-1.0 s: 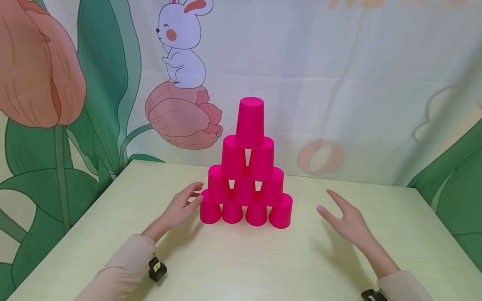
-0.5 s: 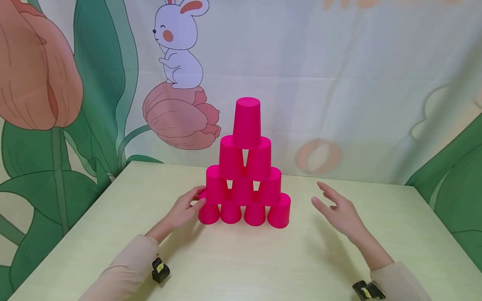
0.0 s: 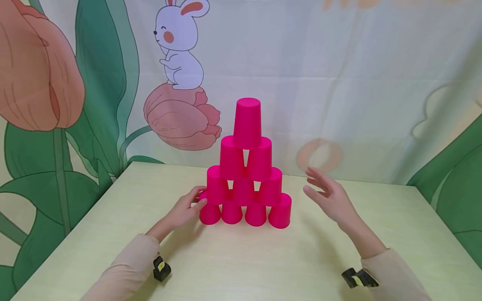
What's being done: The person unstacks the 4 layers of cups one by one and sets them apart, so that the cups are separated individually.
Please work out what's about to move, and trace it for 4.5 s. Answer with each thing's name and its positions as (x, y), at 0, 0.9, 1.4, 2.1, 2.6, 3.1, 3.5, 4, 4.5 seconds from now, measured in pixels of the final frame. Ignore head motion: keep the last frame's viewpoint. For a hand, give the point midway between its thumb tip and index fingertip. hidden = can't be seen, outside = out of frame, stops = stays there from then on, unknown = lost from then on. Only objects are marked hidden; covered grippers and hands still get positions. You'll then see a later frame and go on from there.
pink plastic cup: (248, 123) (248, 123) (248, 123) (248, 123) (253, 121) (270, 127) (285, 139) (305, 160) (313, 180)
right hand: (301, 175) (283, 139) (264, 120) (245, 112) (248, 113) (264, 120) (279, 130) (298, 150) (305, 170)

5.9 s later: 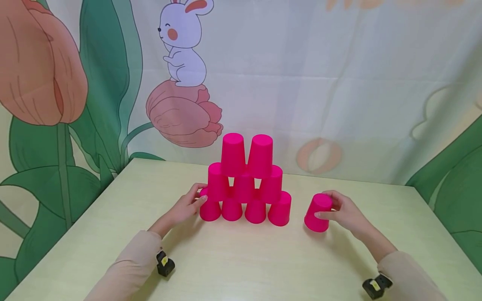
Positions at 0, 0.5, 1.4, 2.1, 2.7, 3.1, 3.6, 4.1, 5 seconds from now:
right hand: (311, 199) (309, 203) (316, 188) (309, 168) (297, 158) (283, 151) (266, 147) (257, 149) (263, 151)

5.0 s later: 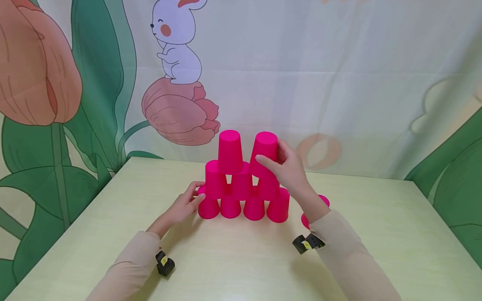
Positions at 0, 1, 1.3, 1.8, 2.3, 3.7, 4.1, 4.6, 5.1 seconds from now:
pink plastic cup: (264, 154) (295, 167) (309, 170) (330, 179) (352, 186) (345, 210) (341, 216) (339, 217) (336, 222)
right hand: (260, 148) (289, 159) (301, 162) (321, 169) (340, 177) (334, 200) (331, 206) (332, 207) (337, 194)

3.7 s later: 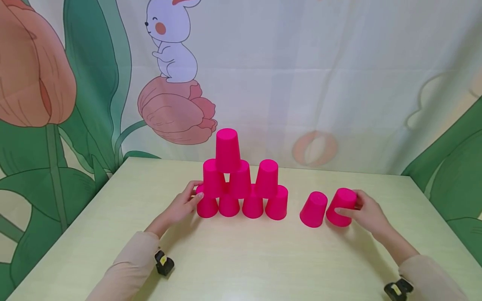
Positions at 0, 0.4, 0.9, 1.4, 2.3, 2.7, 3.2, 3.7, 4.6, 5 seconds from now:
right hand: (332, 197) (329, 203) (330, 203) (335, 191) (318, 178) (303, 171) (290, 162) (279, 153) (251, 142) (238, 143)

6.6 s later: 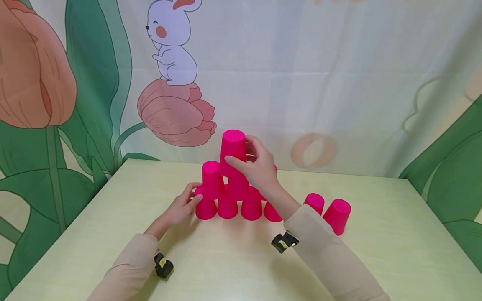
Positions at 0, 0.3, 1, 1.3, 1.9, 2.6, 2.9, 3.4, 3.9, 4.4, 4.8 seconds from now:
pink plastic cup: (233, 153) (237, 156) (254, 158) (265, 161) (284, 165) (311, 171) (322, 175) (345, 177) (364, 183) (375, 192) (376, 204)
right hand: (234, 147) (238, 150) (255, 153) (265, 154) (283, 159) (308, 163) (318, 166) (339, 169) (356, 174) (367, 184) (367, 193)

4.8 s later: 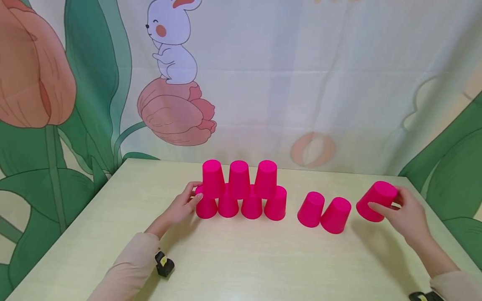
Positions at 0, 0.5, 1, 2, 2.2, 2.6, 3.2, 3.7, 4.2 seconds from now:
pink plastic cup: (377, 201) (368, 213) (363, 221) (360, 220) stops
right hand: (368, 191) (361, 203) (355, 210) (354, 185) (345, 184) (328, 183) (301, 176) (283, 174) (271, 170)

